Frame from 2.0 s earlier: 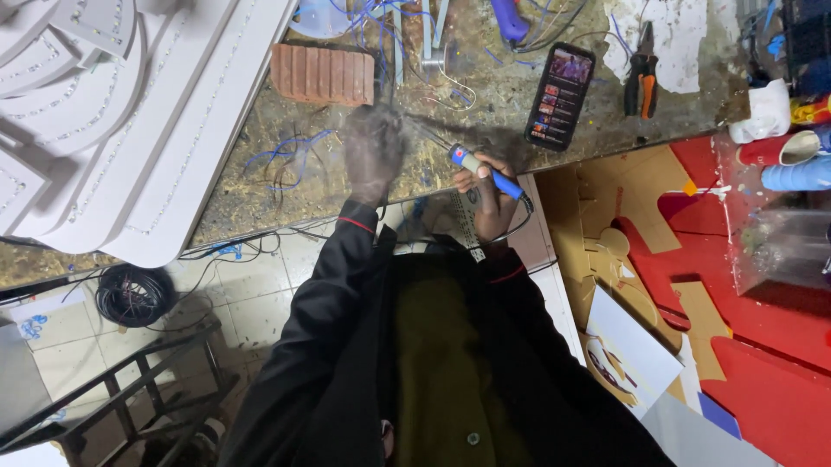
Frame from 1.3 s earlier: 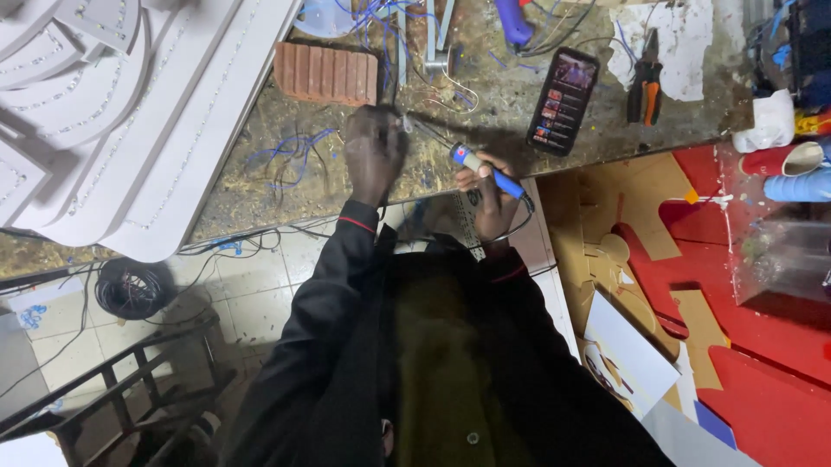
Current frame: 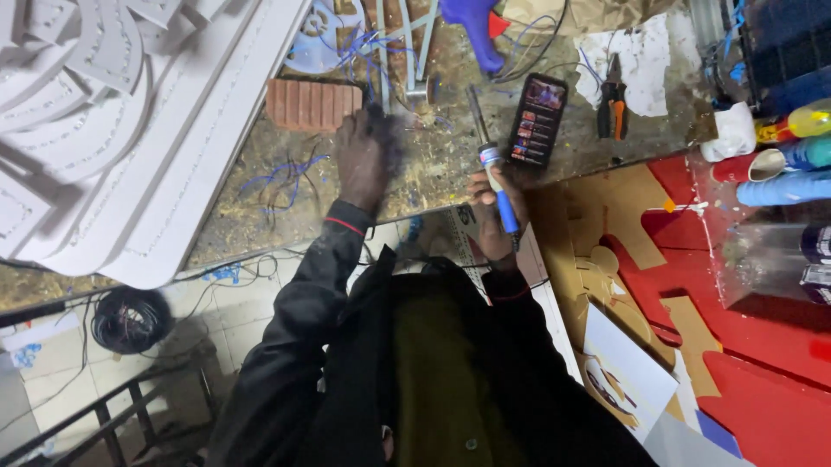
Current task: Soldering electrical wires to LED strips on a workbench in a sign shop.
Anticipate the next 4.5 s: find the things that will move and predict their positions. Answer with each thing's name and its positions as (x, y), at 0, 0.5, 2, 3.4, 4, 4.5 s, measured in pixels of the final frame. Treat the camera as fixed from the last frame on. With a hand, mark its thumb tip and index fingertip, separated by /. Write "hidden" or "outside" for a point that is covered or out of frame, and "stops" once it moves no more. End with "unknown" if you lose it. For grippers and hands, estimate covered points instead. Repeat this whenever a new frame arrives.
blue-handled soldering iron: (492, 162) (476, 84) (456, 83) (437, 108) (468, 96) (476, 102)
small white spool of solder: (421, 92) (421, 92) (423, 140) hidden (430, 111) (430, 111)
left hand: (393, 145)/(385, 124) (398, 154)/(399, 155) (386, 103)/(392, 104) (418, 136)/(424, 136) (393, 139)/(402, 135) (401, 81)/(406, 72)
right hand: (490, 195)/(494, 167) (452, 112)/(457, 109) (441, 111)/(437, 100) (425, 137)/(424, 143) (437, 124)/(449, 130) (454, 131)/(460, 135)

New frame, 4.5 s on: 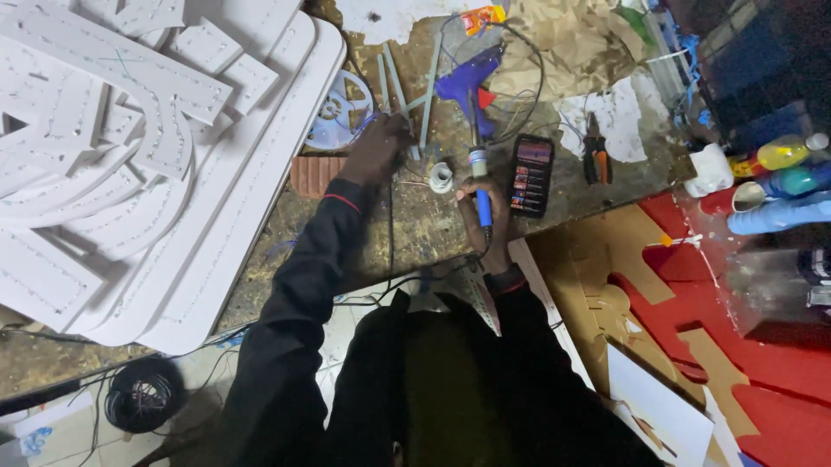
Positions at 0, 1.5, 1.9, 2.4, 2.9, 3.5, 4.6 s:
blue-handled soldering iron: (478, 163) (434, 145) (443, 143) (430, 154) (414, 169) (474, 164) (478, 205)
short blue wire: (379, 118) (398, 168) (415, 167) (387, 175) (365, 190) (387, 184) (407, 157)
left hand: (409, 151)/(412, 143) (387, 155)/(387, 153) (412, 165)/(412, 167) (365, 165)/(363, 169) (304, 185)/(300, 179) (389, 187)/(379, 199) (404, 160)/(403, 160)
right hand: (460, 189)/(467, 192) (403, 178)/(418, 176) (420, 172)/(432, 174) (414, 182)/(423, 181) (402, 203)/(406, 205) (456, 197)/(459, 191) (498, 222)/(488, 205)

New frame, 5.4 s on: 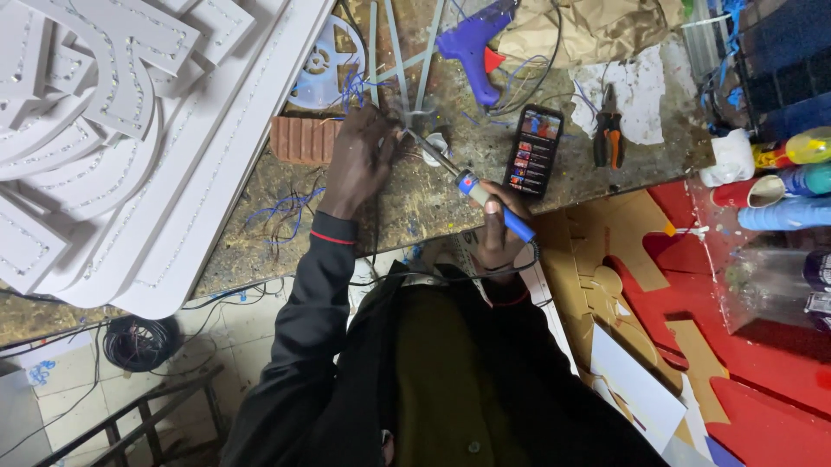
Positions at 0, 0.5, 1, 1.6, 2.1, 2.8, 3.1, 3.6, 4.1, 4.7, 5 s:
blue-handled soldering iron: (473, 188) (474, 187) (475, 188) (476, 189) (476, 189) (474, 190) (473, 189) (475, 186) (453, 176) (428, 180) (380, 215)
short blue wire: (399, 131) (399, 130) (399, 130) (401, 134) (397, 134) (394, 138) (395, 140) (368, 149) (284, 183) (267, 201) (255, 204)
left hand: (396, 135)/(398, 133) (398, 136)/(400, 130) (400, 136)/(399, 134) (397, 136)/(397, 136) (390, 141)/(389, 135) (393, 147)/(391, 128) (384, 165)/(381, 138) (370, 147)/(374, 144) (317, 177)/(316, 175) (290, 193)/(289, 184) (267, 196)/(268, 188)
right hand: (492, 205)/(482, 187) (493, 206)/(483, 188) (493, 206)/(485, 189) (496, 208)/(487, 190) (497, 208)/(487, 191) (494, 208)/(485, 191) (493, 209)/(484, 192) (496, 201)/(488, 183) (477, 186)/(470, 172) (445, 197)/(441, 173) (379, 226)/(388, 211)

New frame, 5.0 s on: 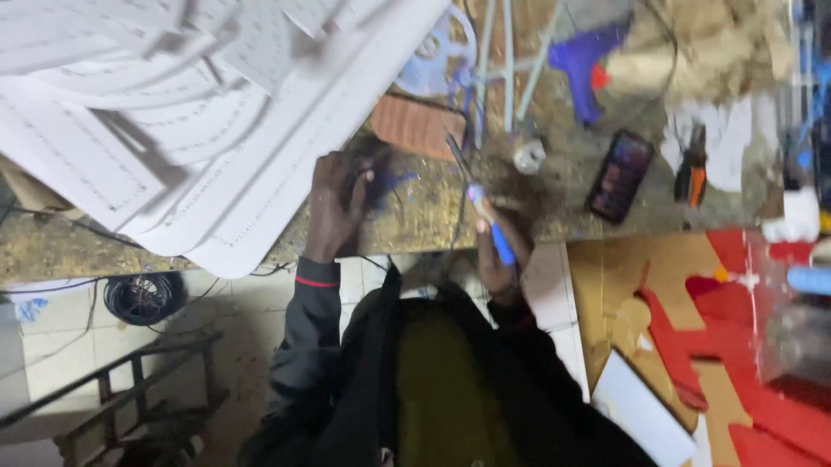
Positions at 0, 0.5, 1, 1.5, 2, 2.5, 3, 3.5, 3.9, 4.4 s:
blue-handled soldering iron: (479, 200) (454, 175) (460, 181) (478, 195) (485, 175) (494, 178) (480, 178) (471, 195) (469, 193) (476, 196)
left hand: (364, 163)/(363, 155) (401, 150)/(404, 141) (408, 137)/(411, 120) stops
right hand: (477, 211)/(488, 197) (455, 202)/(458, 184) (462, 206)/(464, 183) (482, 220)/(483, 196) (506, 183)/(493, 177) (512, 185)/(504, 174) (487, 197)/(488, 177) (483, 229)/(468, 208) (469, 220)/(468, 204) (479, 222)/(477, 205)

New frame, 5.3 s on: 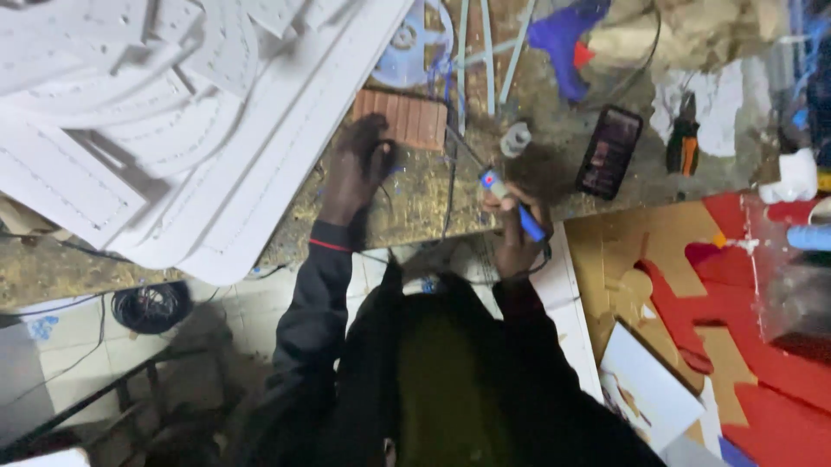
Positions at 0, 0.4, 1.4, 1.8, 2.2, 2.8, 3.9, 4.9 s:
blue-handled soldering iron: (495, 185) (556, 197) (676, 125) (658, 122) (692, 137) (663, 153) (655, 139) (616, 160)
left hand: (389, 153)/(391, 137) (404, 152)/(401, 138) (618, 79)/(641, 59) (605, 91)/(623, 69) (599, 96)/(621, 72) (601, 95)/(615, 73) (604, 91)/(619, 71) (580, 124)/(596, 110)
right hand: (505, 207)/(507, 191) (566, 217)/(569, 198) (659, 143)/(675, 128) (640, 144)/(653, 118) (680, 153)/(689, 138) (665, 165)/(667, 152) (632, 193)/(636, 143) (633, 194)/(631, 152)

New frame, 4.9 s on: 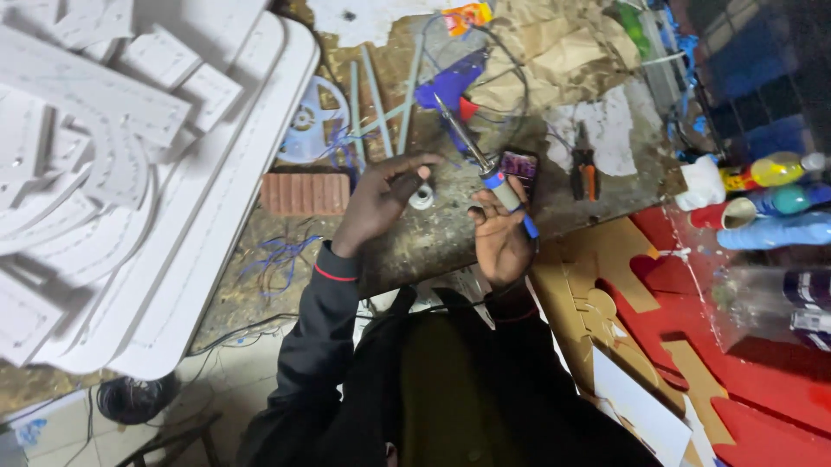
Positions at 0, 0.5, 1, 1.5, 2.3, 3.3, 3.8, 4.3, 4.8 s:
blue-handled soldering iron: (500, 188) (462, 195) (470, 198) (495, 198) (469, 198) (467, 218) (462, 220) stops
short blue wire: hidden hidden hidden (340, 136) (304, 187) (362, 186) (370, 189) stops
left hand: (428, 169)/(442, 155) (332, 211)/(348, 195) (297, 186)/(305, 175) (349, 146)/(341, 142) (293, 162)/(276, 148) (355, 185)/(353, 187) (365, 191)/(364, 192) stops
right hand: (519, 218)/(514, 178) (495, 210)/(464, 204) (501, 205)/(473, 196) (523, 210)/(501, 197) (492, 212)/(478, 190) (492, 225)/(481, 213) (485, 224)/(473, 214) stops

